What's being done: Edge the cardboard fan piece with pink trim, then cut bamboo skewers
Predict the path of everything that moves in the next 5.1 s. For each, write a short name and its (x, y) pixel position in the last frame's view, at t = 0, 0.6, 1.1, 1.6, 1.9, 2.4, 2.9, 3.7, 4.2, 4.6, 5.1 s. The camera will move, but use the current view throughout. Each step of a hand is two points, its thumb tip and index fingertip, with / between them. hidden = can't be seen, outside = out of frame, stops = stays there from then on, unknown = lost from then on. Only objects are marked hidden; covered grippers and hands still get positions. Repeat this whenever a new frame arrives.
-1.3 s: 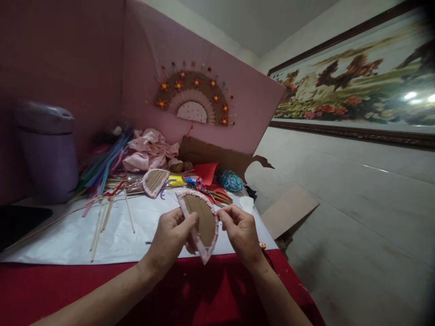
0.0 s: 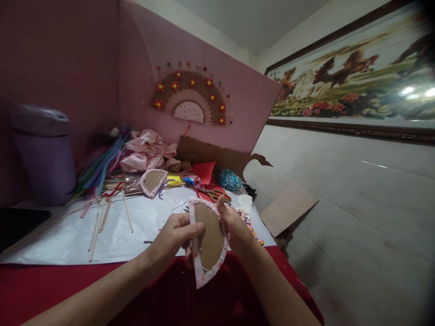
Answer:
cardboard half-circle fan piece with pink trim: (209, 240) (209, 234) (205, 240) (205, 239) (205, 242) (207, 239) (207, 237) (209, 220) (200, 227) (189, 241) (189, 241)
left hand: (207, 225)/(206, 238) (186, 195)/(186, 203) (195, 207)/(190, 218) (192, 202)/(190, 217) (197, 207)/(191, 220) (203, 218)/(199, 220) (177, 194)/(177, 205) (171, 192)/(170, 205) (192, 198)/(185, 197) (188, 201)/(181, 203) (180, 203)/(172, 206)

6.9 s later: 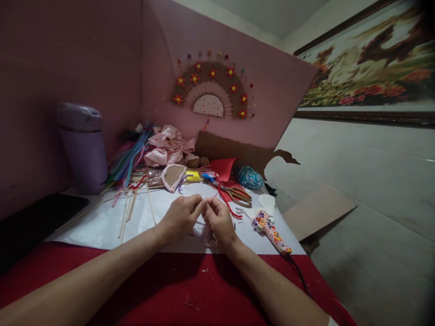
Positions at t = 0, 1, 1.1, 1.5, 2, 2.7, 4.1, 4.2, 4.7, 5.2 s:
left hand: (207, 203)/(199, 214) (206, 207)/(203, 215) (205, 206)/(202, 215) (197, 194)/(196, 201) (207, 206)/(206, 214) (198, 195)/(199, 200) (205, 194)/(199, 206) (205, 195)/(200, 205) (210, 203)/(207, 206) (207, 206)/(204, 211)
right hand: (202, 203)/(203, 208) (207, 201)/(206, 212) (206, 201)/(205, 211) (207, 197)/(204, 204) (208, 197)/(207, 208) (206, 199)/(203, 205) (209, 196)/(206, 205) (209, 196)/(206, 206) stops

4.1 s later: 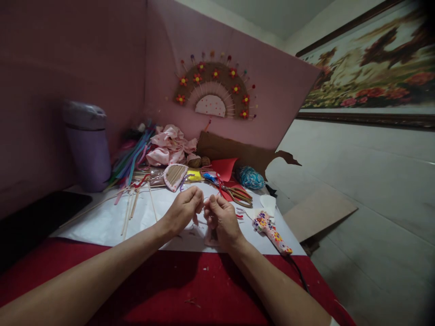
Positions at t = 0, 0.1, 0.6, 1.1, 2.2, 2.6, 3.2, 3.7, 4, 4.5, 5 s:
left hand: (207, 193)/(201, 205) (207, 194)/(202, 204) (212, 202)/(209, 205) (208, 205)/(206, 210) (210, 204)/(209, 208) (212, 209)/(213, 212) (209, 204)/(210, 207) (207, 201)/(207, 205) (203, 195)/(204, 197) (210, 202)/(213, 204) (214, 201)/(209, 208)

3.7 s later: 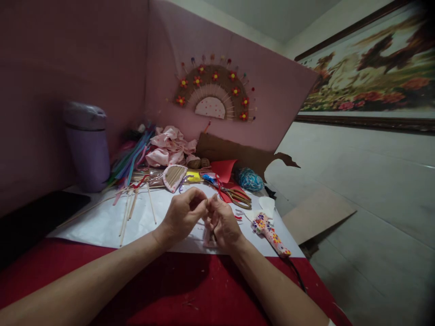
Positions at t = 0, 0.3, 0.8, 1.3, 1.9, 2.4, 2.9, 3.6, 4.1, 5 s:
left hand: (206, 202)/(206, 206) (202, 196)/(203, 198) (209, 204)/(212, 205) (213, 202)/(208, 209) (213, 202)/(209, 209) (211, 202)/(208, 209) (209, 203)/(207, 210) (209, 202)/(207, 210) (209, 203)/(208, 209) (206, 205)/(204, 216)

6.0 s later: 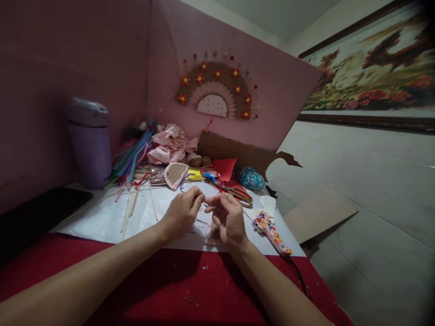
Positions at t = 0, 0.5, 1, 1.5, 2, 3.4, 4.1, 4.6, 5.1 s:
left hand: (204, 195)/(202, 205) (201, 191)/(201, 202) (205, 194)/(203, 206) (201, 188)/(199, 201) (200, 185)/(196, 194) (205, 193)/(201, 201) stops
right hand: (221, 192)/(216, 200) (224, 192)/(219, 199) (224, 191)/(219, 196) (227, 189)/(219, 194) (226, 189)/(216, 192) (224, 189)/(211, 190) (224, 188)/(210, 190) (228, 188)/(213, 187) (223, 188)/(209, 190)

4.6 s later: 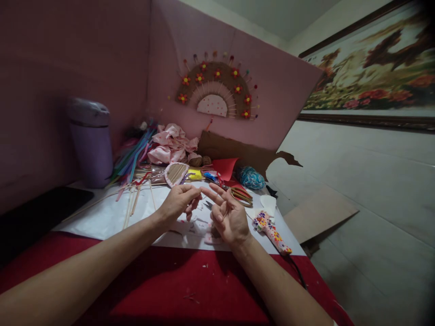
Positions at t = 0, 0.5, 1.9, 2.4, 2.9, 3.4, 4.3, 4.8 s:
left hand: (203, 191)/(201, 200) (206, 192)/(202, 200) (205, 199)/(202, 208) (209, 206)/(208, 209) (213, 207)/(208, 212) (207, 195)/(202, 205) (196, 185)/(197, 195) (203, 190)/(200, 197)
right hand: (228, 187)/(213, 186) (223, 187)/(210, 189) (227, 187)/(218, 182) (232, 186)/(223, 180) (235, 186)/(222, 178) (238, 185)/(222, 178) (241, 187)/(218, 177) (244, 185)/(224, 178)

